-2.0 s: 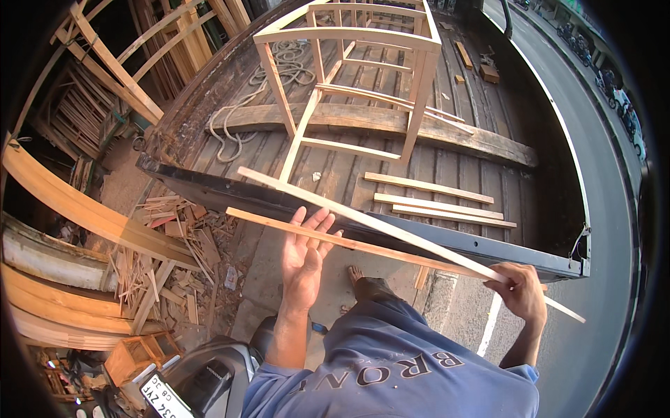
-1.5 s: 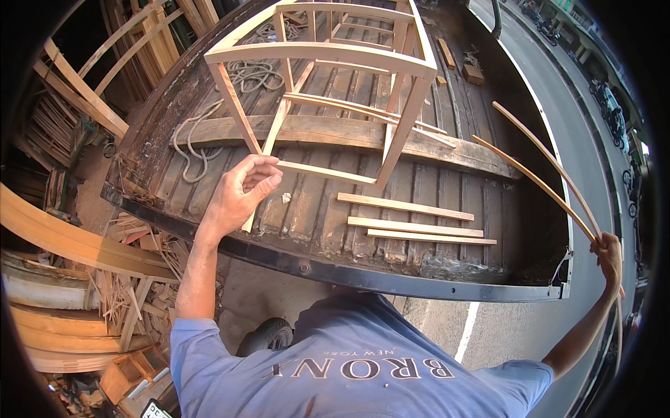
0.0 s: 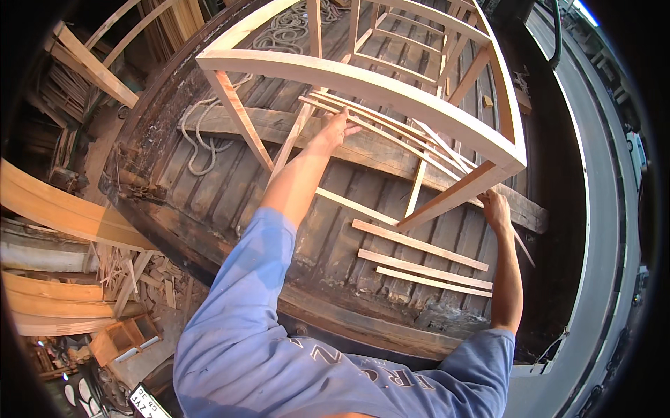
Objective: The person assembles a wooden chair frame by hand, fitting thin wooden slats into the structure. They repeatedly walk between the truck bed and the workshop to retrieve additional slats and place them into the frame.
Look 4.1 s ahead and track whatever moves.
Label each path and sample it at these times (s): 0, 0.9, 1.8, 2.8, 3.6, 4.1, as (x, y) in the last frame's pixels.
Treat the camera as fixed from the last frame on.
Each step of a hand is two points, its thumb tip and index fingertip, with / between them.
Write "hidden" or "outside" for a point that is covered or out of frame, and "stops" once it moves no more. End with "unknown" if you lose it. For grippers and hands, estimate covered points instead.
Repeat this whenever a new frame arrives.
long thin pale wooden slat: (476, 178) (522, 217) (450, 170) (429, 170) (426, 165) (423, 166)
thin orange-toned wooden slat: (382, 134) (391, 133) (397, 138) stops
left hand: (348, 108)/(348, 110) (347, 109)/(349, 109) (349, 107)/(349, 109) (305, 119)/(303, 104) (305, 114)/(301, 105) (303, 111)/(301, 101)
right hand: (482, 194)/(487, 194) (513, 198)/(517, 196) (463, 185)/(460, 176) (448, 188)/(444, 182) (447, 182)/(450, 175) (447, 184)/(446, 177)

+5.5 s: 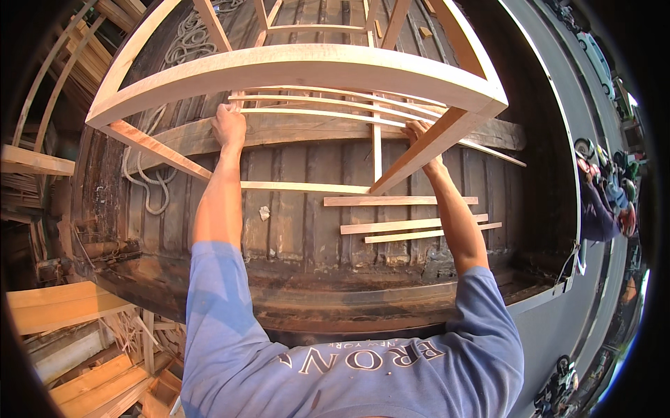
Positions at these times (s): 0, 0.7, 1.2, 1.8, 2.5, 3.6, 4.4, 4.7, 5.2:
right hand: (408, 129)/(410, 127) (431, 136)/(429, 126) (433, 136)/(432, 129) (506, 212)/(508, 198) (497, 225)/(500, 203) (499, 226)/(500, 205) (499, 225)/(504, 206) (509, 226)/(515, 207) (513, 226)/(517, 204)

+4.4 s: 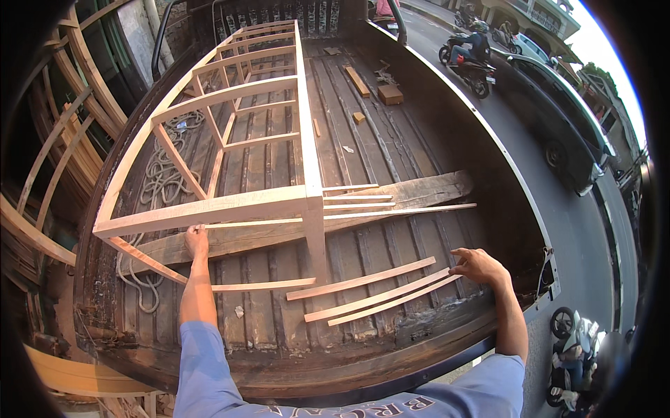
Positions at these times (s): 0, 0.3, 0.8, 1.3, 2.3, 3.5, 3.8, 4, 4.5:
long thin pale wooden slat: (343, 216) (339, 215) (332, 213) (330, 215) (333, 215) (323, 219) (323, 200) (337, 200) (350, 200)
thin orange-toned wooden slat: (335, 207) (335, 207) (335, 207) (335, 207) (335, 207) (335, 207) (272, 203) (288, 198) (326, 202)
pair of thin wooden slats: (335, 193) (335, 193) (335, 193) (335, 193) (335, 193) (335, 193) (258, 198) (277, 199) (330, 203)
narrow wooden rail: (203, 294) (203, 294) (203, 294) (203, 294) (203, 294) (203, 294) (203, 294) (203, 294) (196, 260)
left hand: (203, 223)/(199, 224) (202, 222)/(199, 222) (205, 221)/(202, 219) (206, 221)/(201, 220) (206, 221)/(201, 219) (215, 251)/(192, 237) (238, 318)/(226, 305) (207, 314)/(189, 312) (168, 319)/(165, 304)
right hand: (453, 273)/(455, 254) (463, 270)/(466, 250) (468, 268)/(467, 247) (470, 267)/(469, 246) (467, 270)/(466, 250) (340, 225)/(323, 184) (346, 204)/(339, 190) (353, 199)/(353, 193) (355, 198)/(353, 190)

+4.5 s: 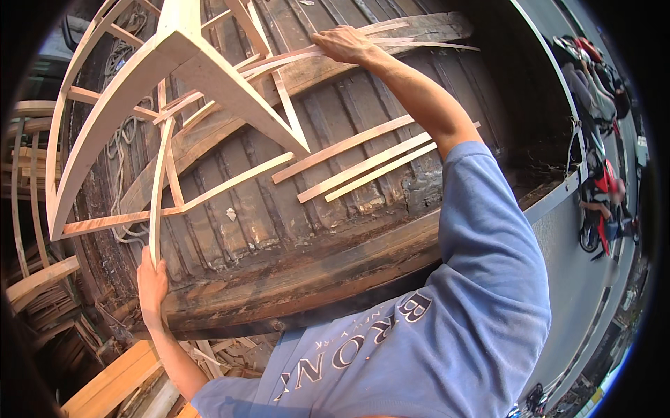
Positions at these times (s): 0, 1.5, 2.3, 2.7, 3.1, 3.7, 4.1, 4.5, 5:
pair of thin wooden slats: (283, 57) (179, 184) hidden hidden hidden hidden hidden hidden hidden
bunch of three short wooden slats: (372, 161) (372, 156) (410, 385) outside outside outside outside outside outside
left hand: (162, 262)/(154, 248) (255, 366)/(248, 364) (361, 402)/(340, 394) (460, 384)/(445, 384) (463, 400)/(450, 400) (460, 403)/(456, 405) outside outside outside
right hand: (324, 48)/(320, 41) (406, 163)/(387, 135) unknown

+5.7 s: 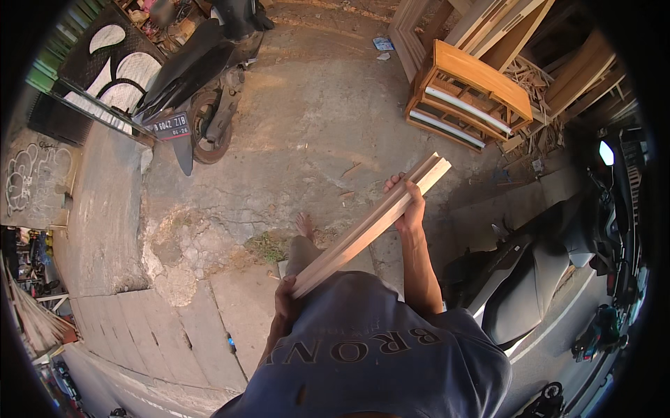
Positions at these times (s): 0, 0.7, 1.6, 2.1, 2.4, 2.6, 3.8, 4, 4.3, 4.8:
bunch of three short wooden slats: (372, 226) (376, 40) outside outside outside outside outside outside outside outside
left hand: (294, 279)/(297, 278) (336, 69)/(333, 73) outside outside outside outside outside outside outside outside
right hand: (407, 182)/(399, 175) (394, 27)/(391, 28) outside outside outside outside outside outside outside outside

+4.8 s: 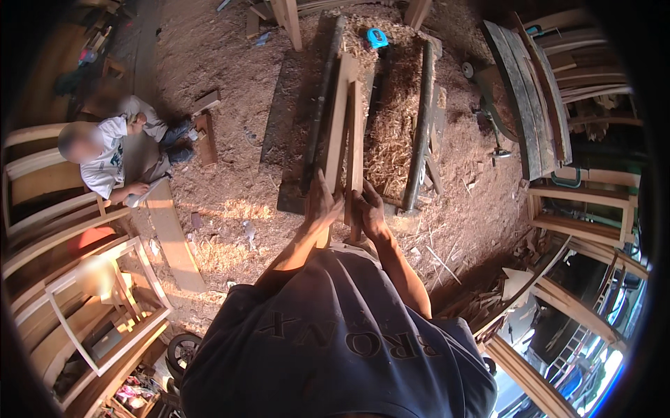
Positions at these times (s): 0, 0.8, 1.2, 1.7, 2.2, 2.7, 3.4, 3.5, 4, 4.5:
bunch of three short wooden slats: (336, 141) (325, 153) (325, 153) (325, 153) (325, 153) (325, 153) (325, 153) hidden hidden hidden
short wooden stick: (357, 146) (333, 221) (319, 183) (339, 214) (356, 134) (258, 210) (255, 213) (255, 213) (203, 271) (193, 313)
short wooden stick: (351, 146) (355, 155) (365, 182) (356, 219) (363, 124) (333, 195) hidden hidden hidden hidden
left hand: (342, 191)/(314, 166) (358, 181)/(342, 160) (337, 190)/(331, 177) (346, 236)/(344, 219) (283, 291)/(285, 282) (302, 331)/(306, 326) (281, 321)/(284, 316) (275, 321)/(277, 317) (279, 314)/(282, 310) (273, 358)/(275, 355)
right hand: (356, 191)/(353, 176) (354, 210)/(355, 191) (371, 220)/(371, 213) (379, 275)/(357, 234) (346, 155)/(348, 151) (273, 240)/(276, 227) (271, 221)/(273, 210) (263, 216)/(266, 205) (206, 273)/(207, 263) (195, 312)/(195, 307)

